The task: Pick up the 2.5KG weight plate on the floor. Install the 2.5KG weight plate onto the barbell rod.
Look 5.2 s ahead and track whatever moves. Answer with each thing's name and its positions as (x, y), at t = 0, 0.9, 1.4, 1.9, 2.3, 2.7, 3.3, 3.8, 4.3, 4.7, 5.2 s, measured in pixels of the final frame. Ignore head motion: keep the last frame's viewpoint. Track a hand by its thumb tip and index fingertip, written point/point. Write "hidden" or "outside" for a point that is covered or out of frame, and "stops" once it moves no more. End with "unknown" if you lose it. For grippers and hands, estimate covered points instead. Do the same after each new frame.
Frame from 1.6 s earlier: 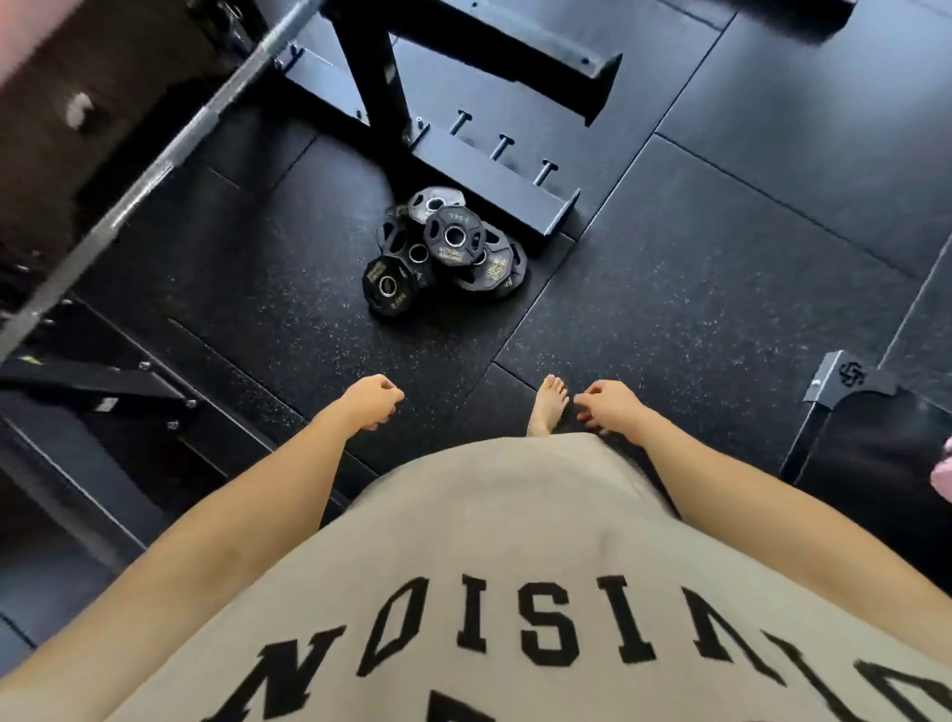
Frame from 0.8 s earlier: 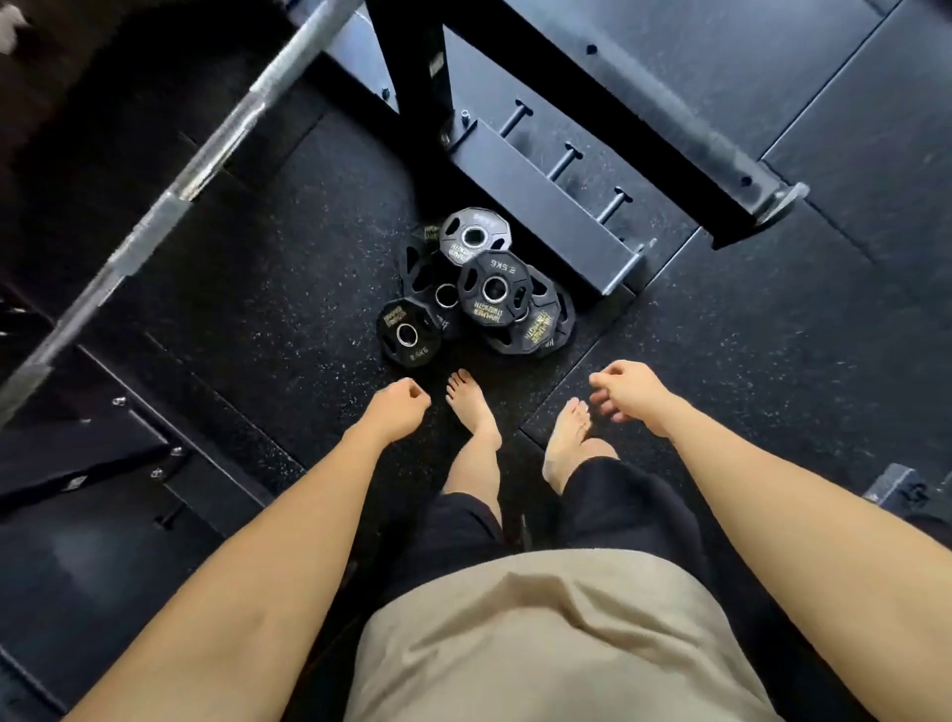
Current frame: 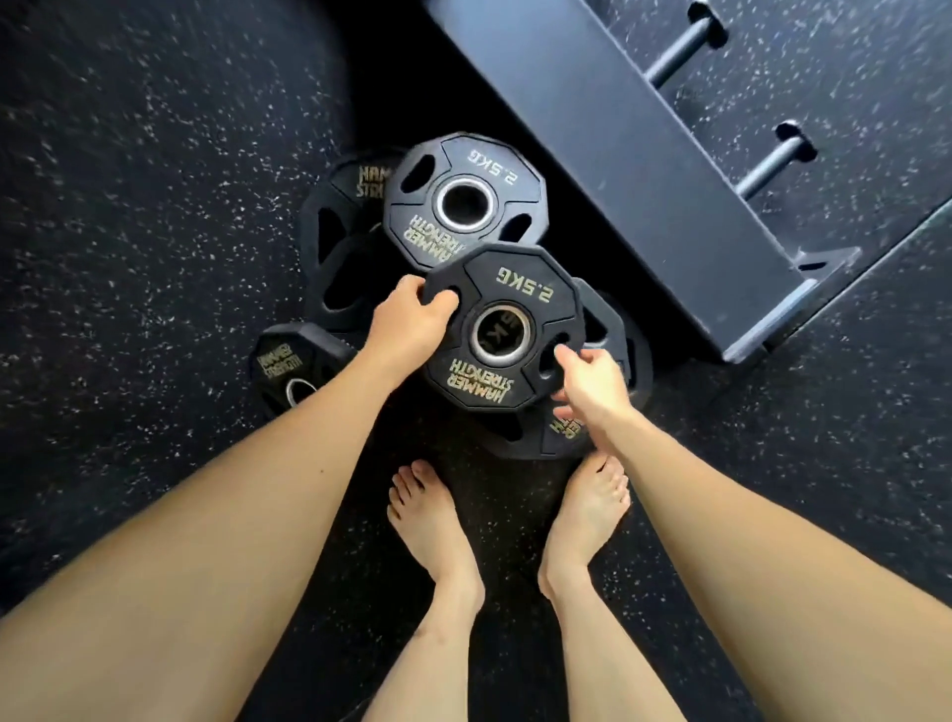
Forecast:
left hand: (450, 293)/(436, 294) (13, 251)/(56, 293) unknown

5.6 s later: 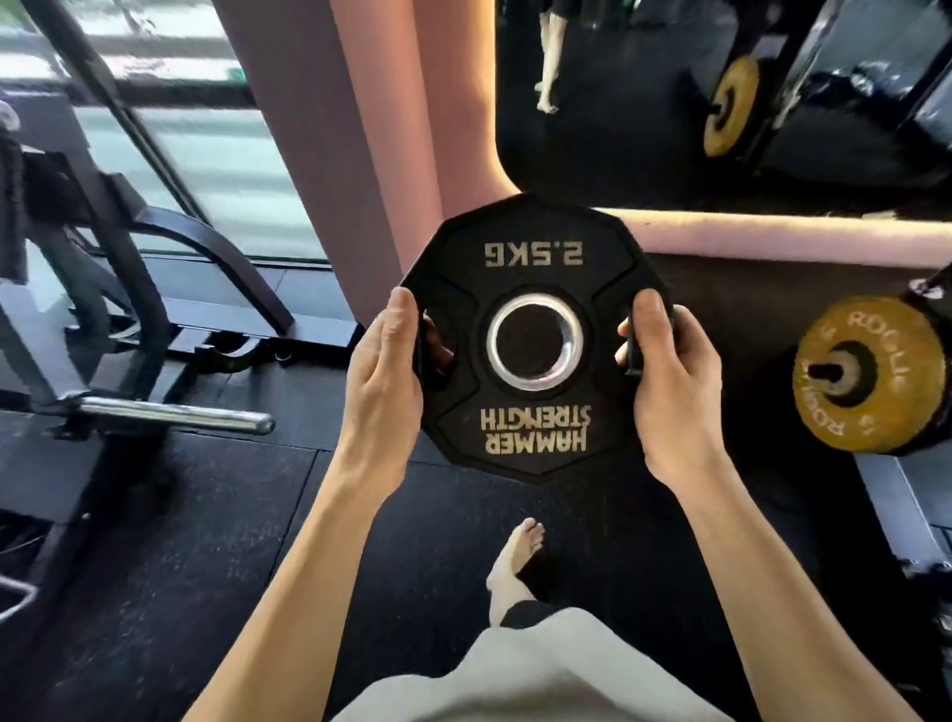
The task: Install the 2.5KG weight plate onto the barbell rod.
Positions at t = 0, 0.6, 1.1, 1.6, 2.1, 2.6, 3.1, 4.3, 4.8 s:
black 2.5KG weight plate: (535, 341) (559, 76) outside outside outside outside outside outside outside
left hand: (406, 280)/(444, 328) (496, 35)/(518, 59) outside outside outside outside outside unknown
right hand: (641, 281)/(620, 322) (627, 49)/(609, 71) outside/(713, 10) outside outside outside unknown

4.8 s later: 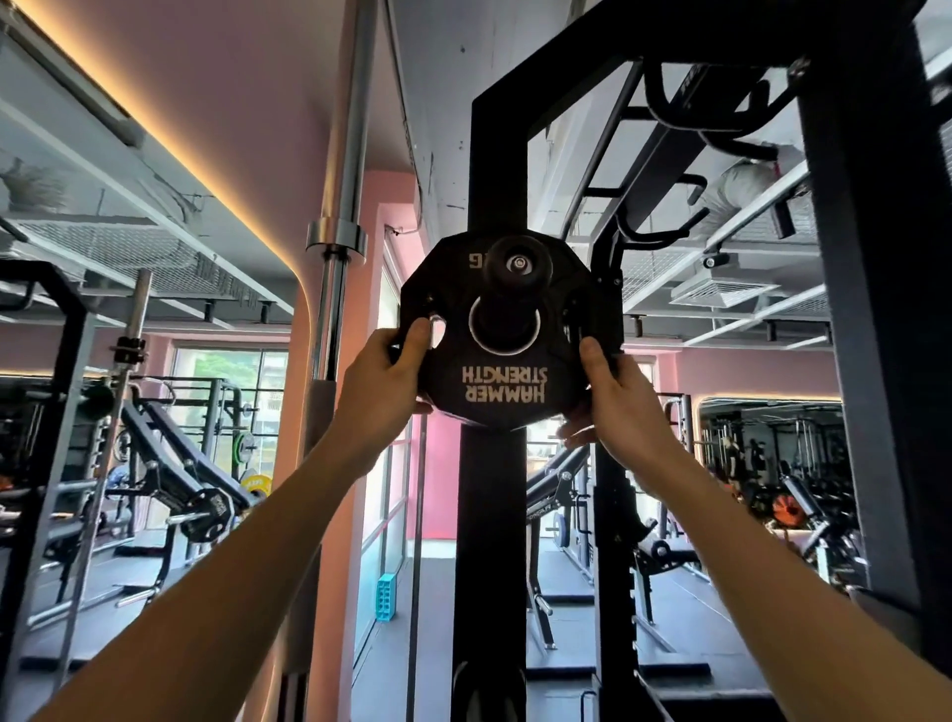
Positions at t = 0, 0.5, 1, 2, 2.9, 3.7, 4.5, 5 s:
black 2.5KG weight plate: (504, 327) (498, 375) hidden hidden hidden hidden hidden hidden
left hand: (418, 322)/(422, 343) (382, 712)/outside outside unknown
right hand: (585, 343)/(577, 373) (579, 703)/outside outside unknown

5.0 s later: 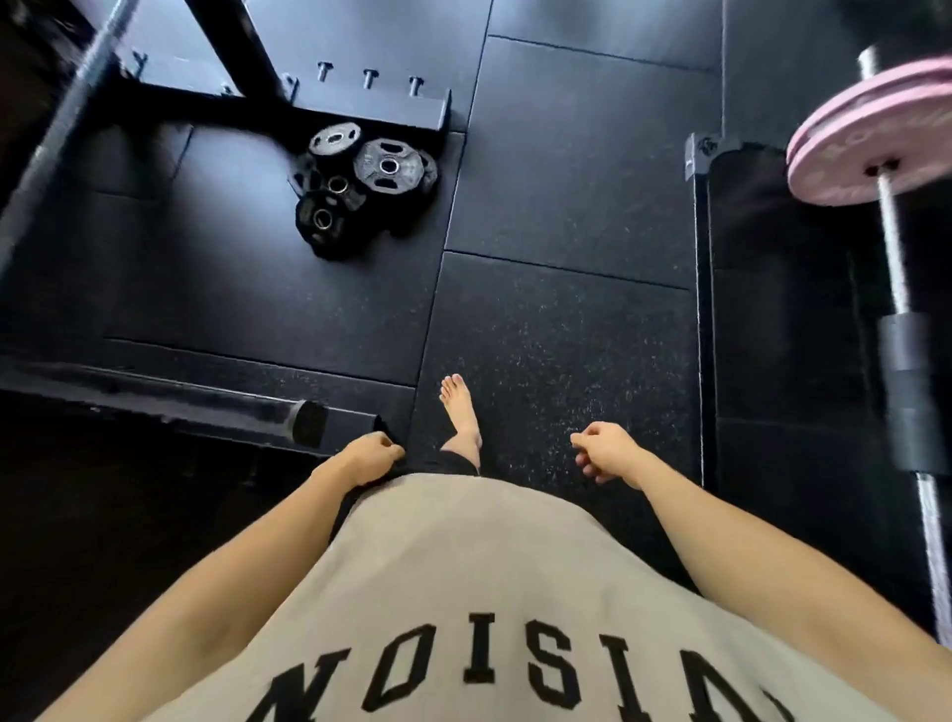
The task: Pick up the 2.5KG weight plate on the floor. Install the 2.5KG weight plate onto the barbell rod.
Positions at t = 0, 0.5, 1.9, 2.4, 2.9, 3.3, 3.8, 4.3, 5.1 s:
black 2.5KG weight plate: (323, 219) (323, 219) (323, 219) (322, 218) (293, 160) (211, 6) outside outside (613, 306)
left hand: (400, 442)/(390, 447) (361, 219)/(359, 233) (302, 227)/(300, 236) (318, 241)/(310, 246) (276, 174)/(284, 197) (185, 38)/(188, 37) outside outside (777, 406)/(697, 381)
right hand: (573, 428)/(574, 439) (515, 186)/(520, 197) (327, 180)/(337, 182) (333, 204)/(341, 200) (311, 144)/(319, 149) outside/(253, 12) outside outside (438, 318)/(487, 307)

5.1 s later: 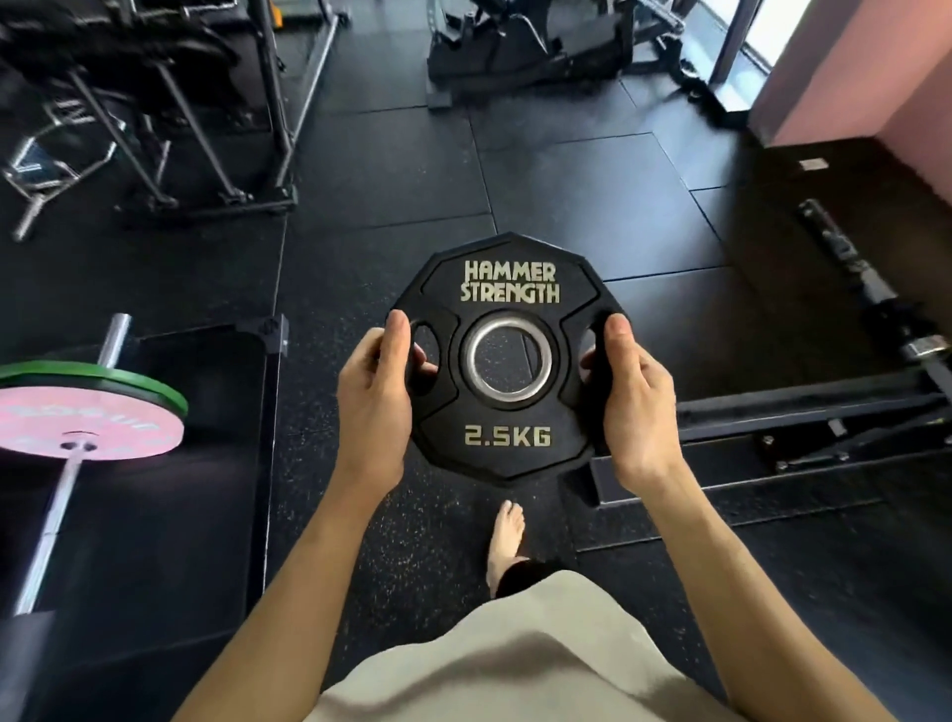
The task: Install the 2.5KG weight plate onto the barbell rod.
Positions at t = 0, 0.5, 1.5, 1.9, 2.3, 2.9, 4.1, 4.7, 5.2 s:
black 2.5KG weight plate: (507, 359) (472, 126) outside outside outside outside outside outside outside
left hand: (399, 314)/(423, 364) (399, 86)/(414, 132) outside outside outside outside outside outside outside
right hand: (614, 319)/(583, 372) (542, 92)/(523, 139) outside outside outside outside outside outside outside

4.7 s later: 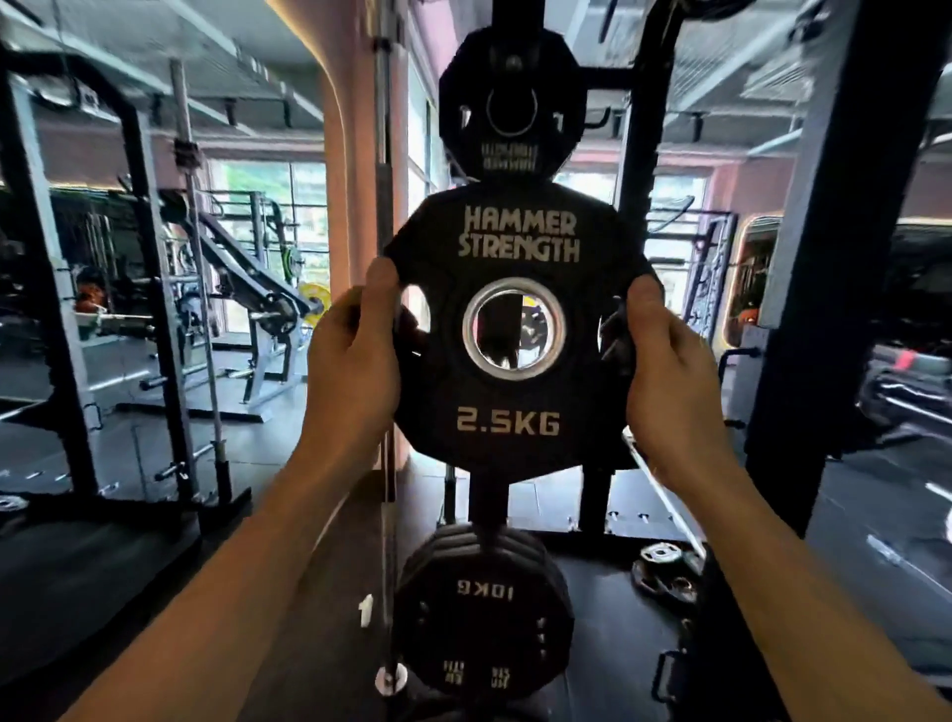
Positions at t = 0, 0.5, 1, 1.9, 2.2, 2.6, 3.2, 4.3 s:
black 2.5KG weight plate: (513, 329) (528, 97) (520, 43) (514, 98) (514, 102) (512, 97) hidden hidden
left hand: (381, 253)/(408, 318) (418, 11)/(445, 82) outside/(448, 30) (447, 47)/(453, 47) (451, 60)/(454, 49) (451, 162)/(440, 155) (442, 440)/(442, 442) outside
right hand: (640, 274)/(603, 335) (641, 49)/(604, 90) outside/(588, 43) (581, 58)/(578, 49) (576, 71)/(580, 54) (559, 162)/(565, 167) (538, 440)/(538, 445) outside

